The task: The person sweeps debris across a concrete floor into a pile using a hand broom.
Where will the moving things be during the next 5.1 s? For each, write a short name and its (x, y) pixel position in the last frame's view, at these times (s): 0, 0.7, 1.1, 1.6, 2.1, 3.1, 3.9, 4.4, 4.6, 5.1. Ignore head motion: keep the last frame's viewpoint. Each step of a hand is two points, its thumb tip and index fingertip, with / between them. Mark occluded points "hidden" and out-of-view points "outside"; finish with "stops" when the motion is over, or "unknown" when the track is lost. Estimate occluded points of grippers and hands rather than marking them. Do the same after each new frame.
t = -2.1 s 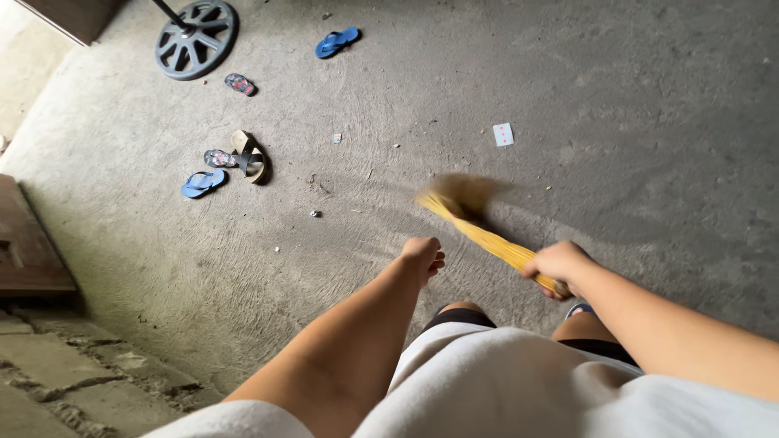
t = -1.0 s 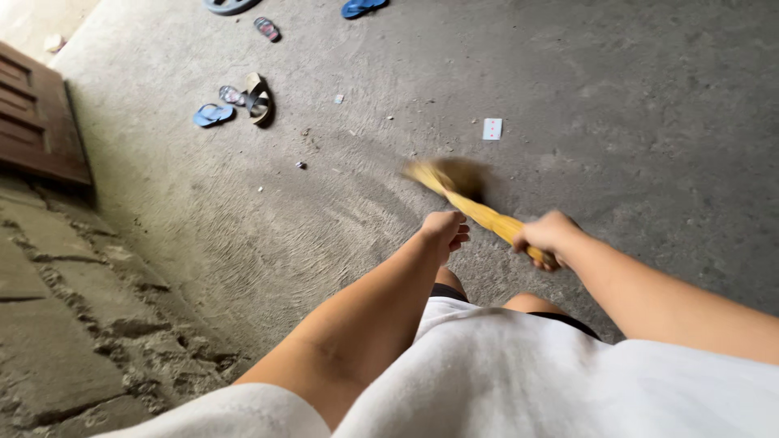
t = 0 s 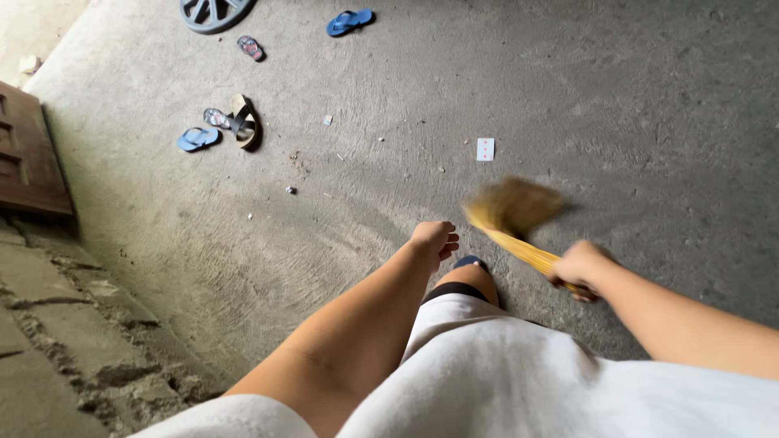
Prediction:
yellow straw hand broom: (514, 241) (652, 244) (478, 219) (593, 188) (582, 223) (744, 249) outside (601, 289) (558, 241) outside
left hand: (451, 227)/(456, 231) (473, 197)/(477, 204) (447, 209)/(449, 213) (490, 190)/(493, 196) (484, 198)/(486, 206) (606, 216)/(610, 224) (592, 237)/(596, 245) (536, 271)/(539, 276) (543, 262)/(545, 268) (633, 229)/(637, 237)
right hand: (554, 283)/(565, 287) (634, 286)/(646, 293) (514, 263)/(521, 265) (617, 277)/(623, 279) (599, 258)/(610, 266) (753, 271)/(764, 279) outside (637, 321)/(641, 327) (631, 286)/(629, 289) outside

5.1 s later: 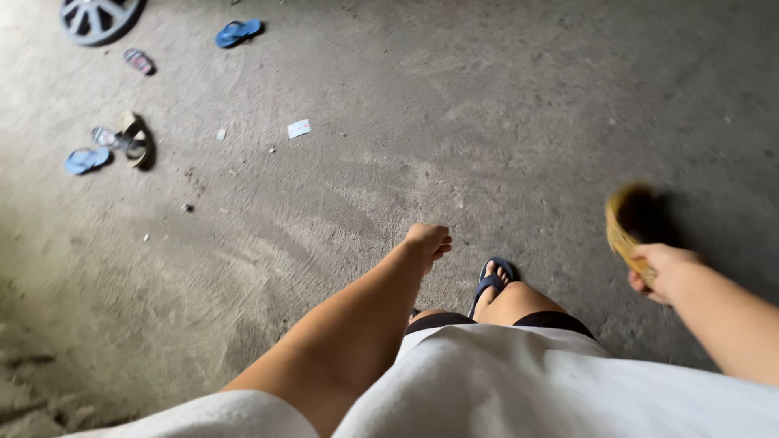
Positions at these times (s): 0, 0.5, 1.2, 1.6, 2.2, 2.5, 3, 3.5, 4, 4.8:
yellow straw hand broom: (623, 237) (460, 188) (621, 181) (436, 154) (506, 115) (477, 135) (378, 83) (450, 145) (366, 86) (352, 109)
left hand: (445, 231)/(449, 238) (441, 223)/(445, 226) (452, 172)/(456, 177) (383, 173)/(387, 178) (370, 144)/(372, 147) (359, 145)/(361, 150) (361, 139)/(363, 144) (357, 147)/(361, 151) (356, 134)/(359, 140) (356, 148)/(356, 151)
right hand: (624, 246)/(629, 257) (508, 194)/(518, 201) (628, 197)/(635, 204) (460, 171)/(473, 176) (523, 143)/(537, 159) (492, 147)/(505, 156) (425, 107)/(432, 119) (457, 151)/(470, 160) (413, 106)/(418, 118) (392, 116)/(408, 128)

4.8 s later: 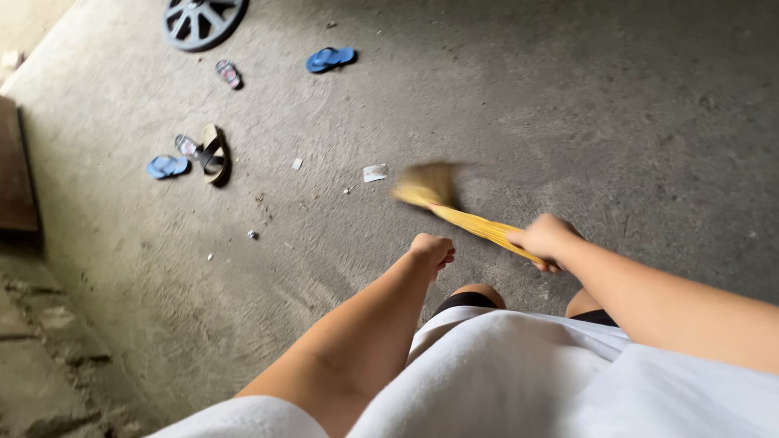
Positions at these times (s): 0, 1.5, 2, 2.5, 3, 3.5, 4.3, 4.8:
yellow straw hand broom: (465, 219) (702, 135) (624, 164) (584, 95) (573, 160) (521, 83) (490, 91) (723, 18)
left hand: (452, 244)/(453, 251) (611, 182)/(615, 187) (547, 162)/(550, 168) (517, 137)/(520, 144) (496, 151)/(500, 159) (497, 143)/(501, 147) (494, 138)/(498, 142) (568, 81)/(576, 84)
right hand: (514, 240)/(530, 257) (769, 184)/(764, 197) (660, 179)/(681, 190) (640, 122)/(641, 140) (587, 163)/(605, 174) (590, 110)/(584, 122) (541, 93)/(551, 104) (741, 26)/(756, 39)

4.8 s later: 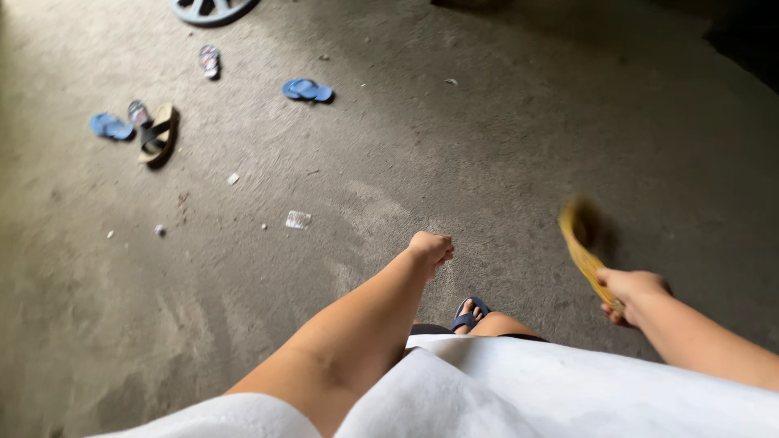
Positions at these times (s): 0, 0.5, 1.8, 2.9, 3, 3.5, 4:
yellow straw hand broom: (585, 257) (435, 222) (390, 149) (418, 108) (455, 106) (485, 149) (516, 71)
left hand: (449, 243)/(451, 251) (426, 245)/(427, 251) (402, 204)/(399, 207) (398, 163)/(397, 161) (405, 161)/(407, 157) (417, 168)/(420, 165) (500, 124)/(503, 126)
right hand: (594, 273)/(601, 291) (477, 236)/(484, 246) (448, 174)/(448, 185) (465, 135)/(465, 141) (495, 142)/(496, 148) (500, 163)/(506, 172) (556, 104)/(552, 111)

